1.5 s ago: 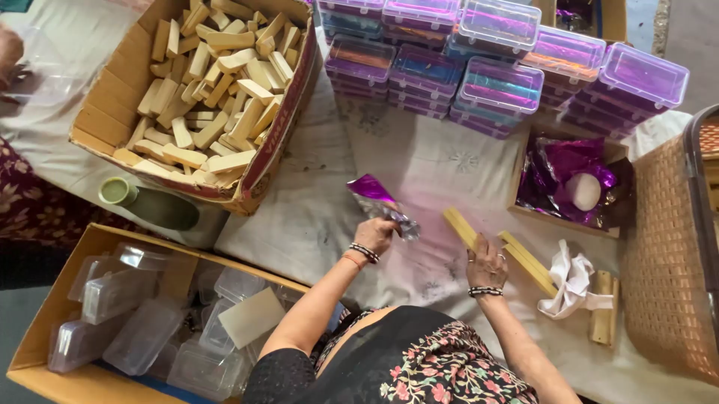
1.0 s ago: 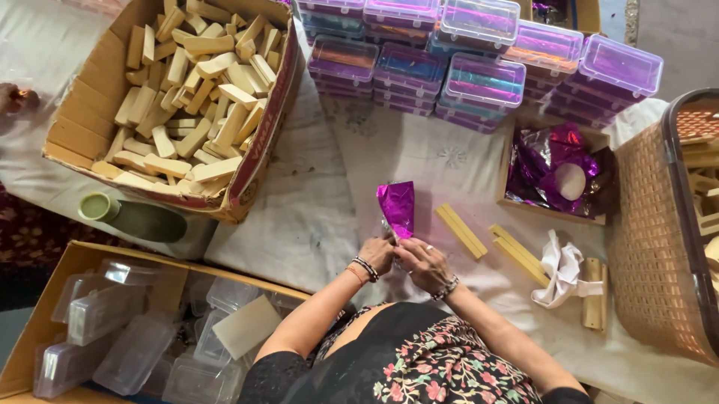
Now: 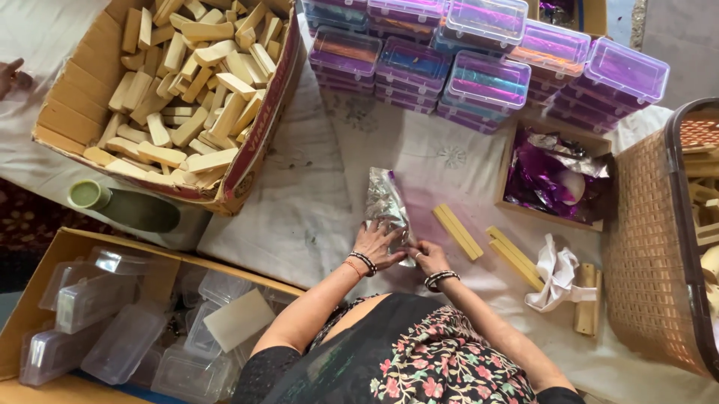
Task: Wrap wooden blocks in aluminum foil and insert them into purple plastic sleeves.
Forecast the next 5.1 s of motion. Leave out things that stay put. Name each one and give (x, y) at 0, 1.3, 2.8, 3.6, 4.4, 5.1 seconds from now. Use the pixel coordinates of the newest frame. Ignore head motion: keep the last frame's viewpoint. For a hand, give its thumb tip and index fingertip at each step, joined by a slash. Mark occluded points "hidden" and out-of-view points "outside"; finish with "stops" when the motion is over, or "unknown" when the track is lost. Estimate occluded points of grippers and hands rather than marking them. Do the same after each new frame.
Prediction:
purple and silver foil sheet: (388, 211) (394, 208) (403, 204) (400, 209) (399, 209) (406, 207)
slotted wooden block: (457, 231) (460, 227) (400, 208) (407, 206) (425, 198) (405, 225)
left hand: (405, 255)/(403, 228) (405, 266)/(420, 226) (420, 252)/(422, 226) (417, 252)/(425, 241) (413, 267)/(430, 242) (412, 252)/(416, 247)
right hand: (407, 252)/(404, 248) (431, 230)/(438, 207) (416, 230)/(419, 207) (419, 223)/(425, 204) (434, 220)/(443, 203) (437, 239)/(424, 219)

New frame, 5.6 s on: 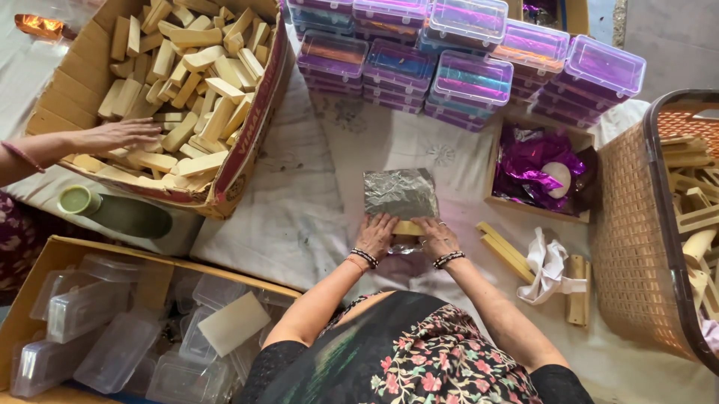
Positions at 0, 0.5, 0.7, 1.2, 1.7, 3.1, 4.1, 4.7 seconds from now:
left hand: (391, 235)/(397, 216) (400, 237)/(397, 215) (392, 254)/(395, 224) (377, 225)/(377, 219) (371, 224)/(375, 220) (389, 241)/(392, 226) (388, 240)/(391, 227) (389, 231)/(391, 221)
right hand: (425, 238)/(413, 218) (427, 244)/(434, 227) (432, 241)/(431, 222) (429, 219)/(433, 211) (430, 232)/(427, 213) (427, 213)/(425, 206) (413, 236)/(416, 226) (418, 239)/(423, 222)

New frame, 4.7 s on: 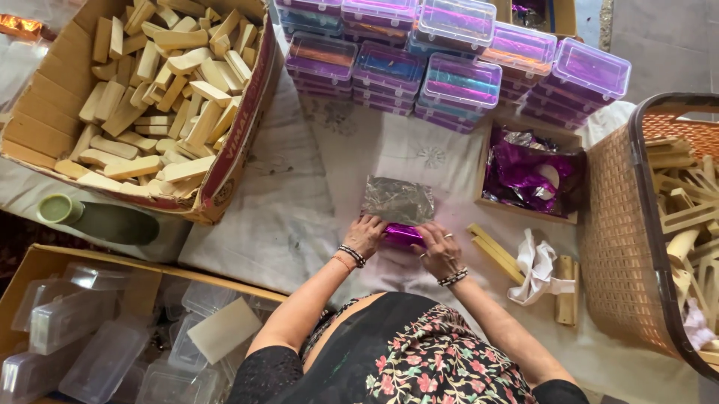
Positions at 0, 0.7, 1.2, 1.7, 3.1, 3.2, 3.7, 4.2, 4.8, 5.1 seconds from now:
purple and silver foil sheet: (399, 211) (398, 211) (398, 207) (398, 205) (401, 224) (401, 223) (398, 233) (400, 226) (399, 219) (406, 221)
left hand: (385, 235)/(387, 224) (374, 238)/(374, 215) (377, 221)/(375, 210) (378, 223)/(379, 210) (382, 222)/(384, 213) (383, 221)/(385, 210) (380, 239)/(387, 224) (384, 222)/(390, 216) (380, 215)/(377, 192) (393, 229)/(392, 209)
right hand: (415, 242)/(420, 226) (419, 244)/(419, 225) (423, 228)/(422, 215) (424, 231)/(417, 216) (423, 228)/(420, 220) (423, 227)/(420, 217) (417, 246)/(418, 229) (419, 225)/(417, 220) (423, 236)/(419, 219) (423, 233)/(415, 228)

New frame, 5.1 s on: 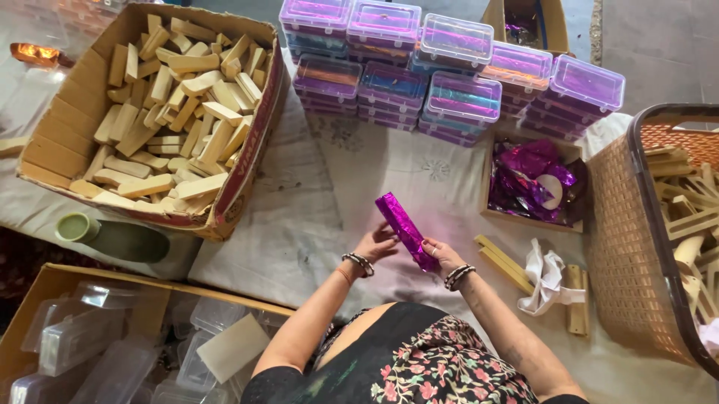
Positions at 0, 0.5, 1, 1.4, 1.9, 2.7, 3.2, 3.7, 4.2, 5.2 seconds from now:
purple and silver foil sheet: (407, 231) (394, 227) (426, 217) (470, 190) (471, 185) stops
left hand: (394, 239)/(392, 219) (397, 227)/(394, 223) (382, 235)/(380, 228) (371, 240)/(374, 233) (372, 241)/(375, 234) (366, 239)/(369, 232) (366, 238)/(368, 232) (364, 239)/(367, 233) (362, 236)/(365, 231) (372, 238)/(376, 233)
right hand: (423, 242)/(416, 239) (421, 239)/(415, 234) (432, 236)/(432, 230) (469, 201)/(467, 205) (471, 204)/(469, 210) (448, 259)/(455, 248) (526, 279)/(529, 277) (528, 211)/(549, 191) (493, 240)/(517, 220) (456, 284)/(463, 265)

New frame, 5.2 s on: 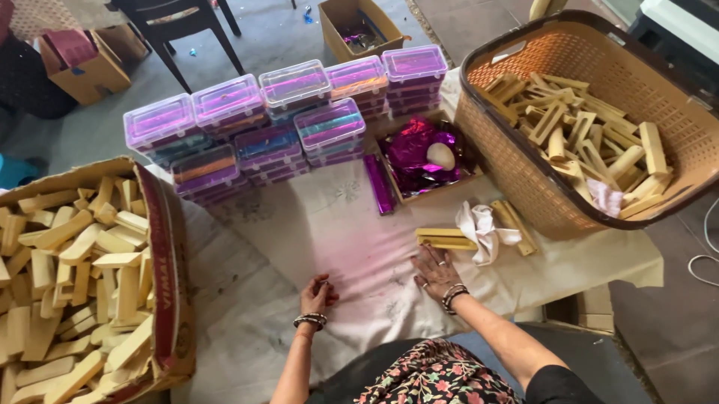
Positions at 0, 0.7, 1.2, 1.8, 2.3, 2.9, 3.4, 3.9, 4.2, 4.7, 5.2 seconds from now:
purple and silver foil sheet: hidden hidden (417, 150) (417, 150) (421, 147) (423, 153) (427, 162) (336, 259) (319, 288) (327, 272) (310, 283)
round white stone: (440, 156) (440, 156) (445, 155) (443, 157) (445, 157) (443, 160) (444, 158) (447, 161) (448, 162) (449, 170) (449, 170)
left hand: (326, 282)/(327, 275) (316, 287)/(317, 283) (320, 286)/(319, 282) (393, 206)/(390, 209) (424, 164)/(412, 178) (428, 175)/(427, 182) (421, 187)/(417, 186) (334, 284)/(340, 293) (339, 290)/(336, 288) (327, 287)/(337, 295) (329, 290)/(342, 295)
right hand: (416, 278)/(413, 259) (564, 171)/(585, 142) (441, 174)/(439, 151) (436, 173)/(431, 166) (439, 171)/(432, 162) (441, 166)/(450, 146) (444, 167)/(452, 146) (442, 165)/(452, 147) (440, 161)/(454, 143) (415, 298)/(403, 274) (412, 307)/(400, 291)

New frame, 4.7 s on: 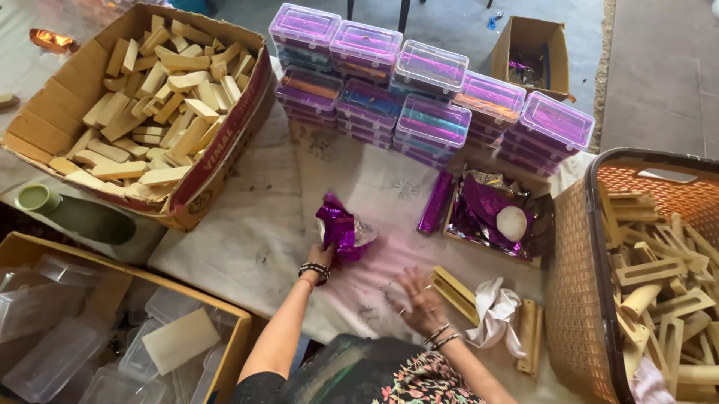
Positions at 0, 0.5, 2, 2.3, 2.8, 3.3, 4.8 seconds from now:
purple and silver foil sheet: (343, 230) (324, 227) (330, 263) (365, 279) (366, 269) (363, 266) (373, 262)
left hand: (334, 240)/(337, 253) (334, 244)/(340, 257) (356, 292)/(360, 289) (358, 292)/(358, 297) (353, 291)/(357, 264) (351, 268)/(359, 262) (343, 269)/(341, 236)
right hand: (394, 303)/(399, 277) (385, 309)/(386, 289) (338, 288)/(352, 264) (384, 292)/(385, 279) (387, 280)/(384, 271) (391, 278)/(386, 277) (389, 284)/(394, 282)

